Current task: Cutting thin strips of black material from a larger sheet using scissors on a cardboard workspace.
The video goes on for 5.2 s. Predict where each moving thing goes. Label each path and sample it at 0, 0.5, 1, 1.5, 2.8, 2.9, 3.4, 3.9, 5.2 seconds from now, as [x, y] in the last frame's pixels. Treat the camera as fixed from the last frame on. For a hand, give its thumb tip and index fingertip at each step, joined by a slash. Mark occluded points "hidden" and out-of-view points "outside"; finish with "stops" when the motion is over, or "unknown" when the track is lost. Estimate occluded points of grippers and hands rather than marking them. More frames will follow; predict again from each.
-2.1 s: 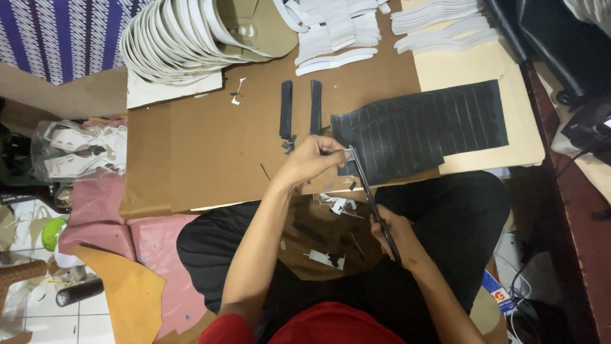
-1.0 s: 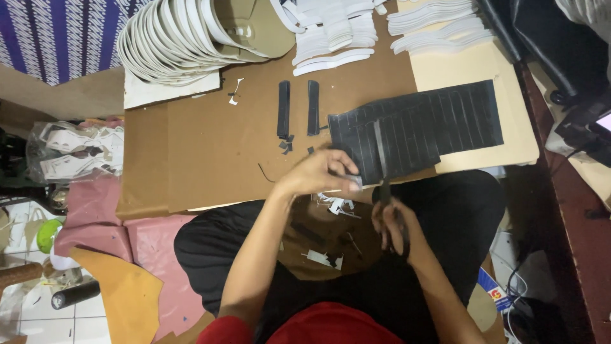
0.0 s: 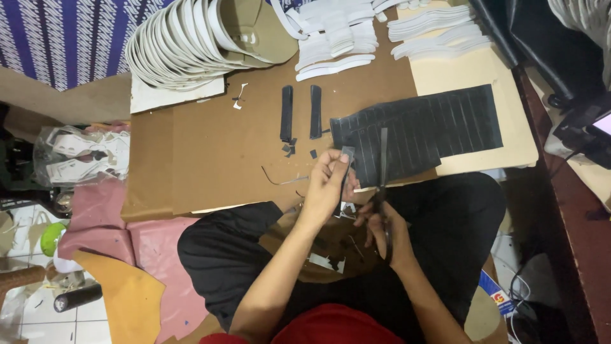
large black-handled scissors: [382, 195] [371, 201] [372, 201] [370, 201] [370, 210] [370, 210] [367, 221] [381, 206] [393, 161]
thin black strip: [345, 173] [357, 174] [360, 174] [357, 173] [341, 177] [342, 177] [332, 180] [341, 175] [316, 107]
left hand: [343, 158]/[348, 161] [356, 169]/[362, 175] [360, 169]/[366, 177] [352, 168]/[359, 176] [354, 183]/[355, 184] [353, 184]/[353, 185] [339, 193]/[334, 193] [338, 176]/[336, 181] [317, 105]/[309, 104]
right hand: [369, 214]/[364, 211] [370, 218]/[350, 210] [373, 219]/[348, 203] [375, 228]/[359, 228] [379, 230]/[363, 239] [378, 231]/[361, 238] [383, 245]/[371, 254] [389, 233]/[390, 247] [359, 181]/[374, 184]

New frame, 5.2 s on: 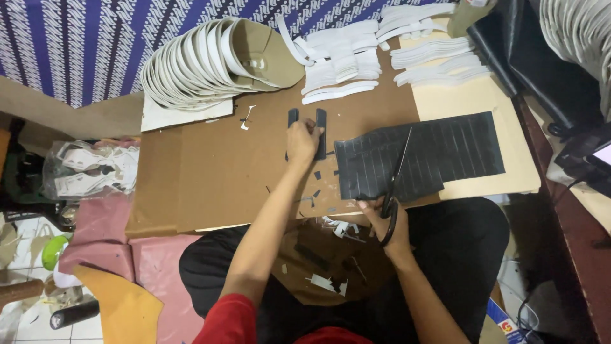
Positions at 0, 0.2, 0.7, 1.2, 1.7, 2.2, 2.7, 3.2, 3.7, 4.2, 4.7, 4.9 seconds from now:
large black-handled scissors: [393, 185] [395, 185] [416, 184] [401, 176] [404, 180] [412, 187] [376, 241] [370, 229] [370, 227] [371, 226] [370, 222] [370, 221]
left hand: [321, 130]/[314, 128] [331, 132]/[314, 125] [379, 172]/[369, 146] [368, 232]/[373, 217] [369, 185]/[353, 171] [370, 198]/[371, 181] [354, 184]/[357, 166] [361, 196]/[357, 176] stops
right hand: [360, 204]/[376, 207] [361, 204]/[375, 208] [393, 185]/[399, 194] [382, 185]/[395, 192] [386, 183]/[394, 189] [395, 188]/[400, 187] [373, 259]/[365, 273] [367, 239]/[364, 262] stops

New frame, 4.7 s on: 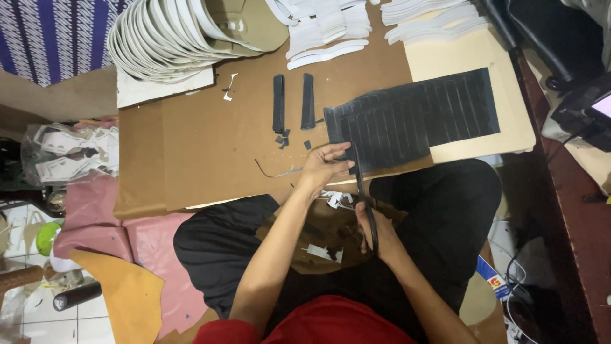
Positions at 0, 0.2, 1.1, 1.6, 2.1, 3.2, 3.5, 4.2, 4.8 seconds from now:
large black-handled scissors: [362, 189] [362, 188] [359, 183] [357, 178] [357, 171] [358, 169] [365, 183] [362, 184] [361, 186]
thin black strip: hidden hidden hidden hidden hidden [341, 146] [335, 132] [326, 137] [323, 138]
left hand: [355, 165]/[347, 144] [355, 165]/[348, 144] [352, 161]/[344, 139] [348, 151]/[340, 130] [348, 151]/[341, 129] [341, 143]/[335, 113] [337, 132]/[342, 137] [338, 141]/[336, 145] [338, 141]/[337, 144]
right hand: [362, 203]/[358, 228] [360, 202]/[359, 230] [355, 192]/[355, 221] [356, 189]/[355, 216] [353, 182]/[355, 212] [353, 179]/[354, 206] [367, 197]/[360, 211] [360, 202]/[362, 214] [358, 207]/[364, 216]

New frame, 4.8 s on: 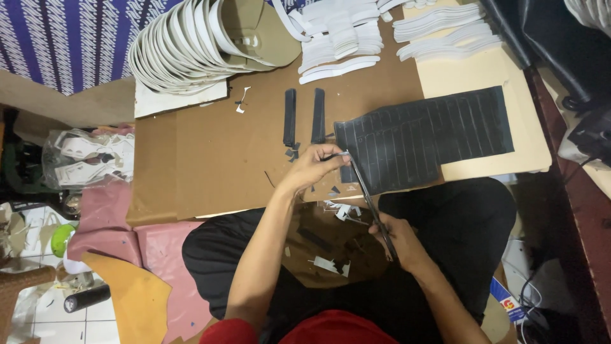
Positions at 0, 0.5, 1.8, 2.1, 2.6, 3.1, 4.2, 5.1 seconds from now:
large black-handled scissors: [370, 204] [401, 175] [369, 205] [368, 203] [386, 190] [420, 179] [428, 167] [367, 194]
thin black strip: [333, 156] [355, 197] [337, 167] [337, 168] [351, 181] [356, 185] [361, 183] [325, 150]
left hand: [348, 159]/[347, 162] [362, 214]/[359, 192] [345, 166]/[349, 170] [346, 167]/[349, 170] [359, 192]/[358, 179] [356, 180]/[349, 166] [370, 188]/[374, 174] [351, 163]/[342, 151]
right hand: [367, 225]/[373, 234] [370, 203]/[381, 196] [366, 224]/[365, 228] [367, 222]/[367, 230] [386, 203]/[376, 212] [377, 206]/[392, 199] [380, 190]/[391, 188] [362, 207]/[354, 213]

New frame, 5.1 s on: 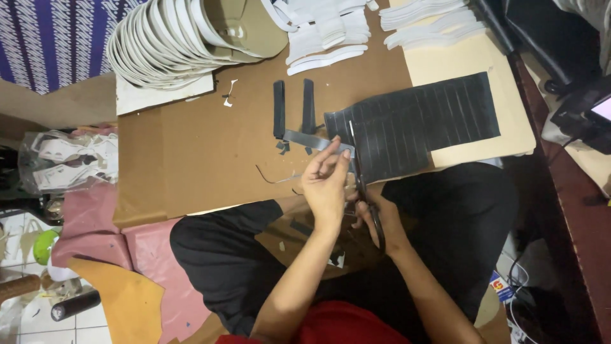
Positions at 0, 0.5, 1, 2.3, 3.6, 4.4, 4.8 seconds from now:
large black-handled scissors: [362, 187] [361, 189] [361, 190] [362, 195] [392, 157] [358, 187] [358, 187]
thin black strip: [319, 143] [319, 147] [320, 148] [324, 138] [351, 184] [341, 168] [341, 168]
left hand: [345, 156]/[336, 145] [349, 160]/[339, 150] [348, 161]/[339, 149] [340, 165]/[336, 140] [361, 180]/[359, 176] [344, 156]/[350, 162] [344, 156]/[351, 162]
right hand: [358, 200]/[350, 206] [362, 205]/[349, 209] [364, 211]/[352, 215] [366, 211]/[363, 228] [361, 187]/[375, 180] [360, 209]/[343, 210] [361, 210]/[346, 208]

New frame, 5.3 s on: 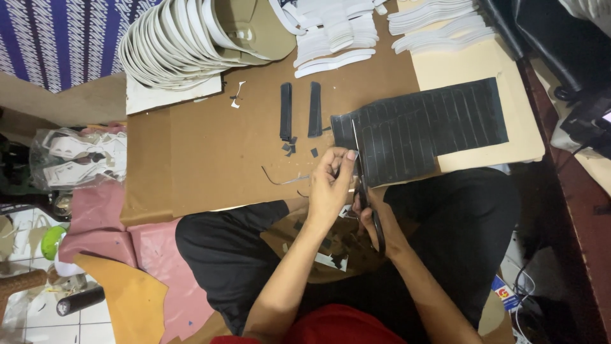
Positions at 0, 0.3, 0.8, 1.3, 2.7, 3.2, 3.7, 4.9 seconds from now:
large black-handled scissors: [363, 186] [364, 186] [364, 188] [363, 191] [404, 156] [400, 157] [404, 159] [403, 171]
thin black strip: [345, 167] [345, 167] [338, 166] [330, 165] [289, 137] [286, 109] stops
left hand: [349, 155]/[353, 160] [350, 155]/[355, 161] [351, 157]/[352, 159] [344, 159]/[346, 158] [296, 126]/[288, 123] [286, 103]/[280, 106] [293, 108]/[279, 99] [361, 174]/[364, 157]
right hand: [367, 212]/[353, 210] [368, 208]/[353, 207] [373, 211]/[361, 216] [370, 213]/[365, 222] [371, 176]/[383, 178] [369, 178]/[379, 181] [376, 179]/[383, 183] [385, 177]/[390, 185]

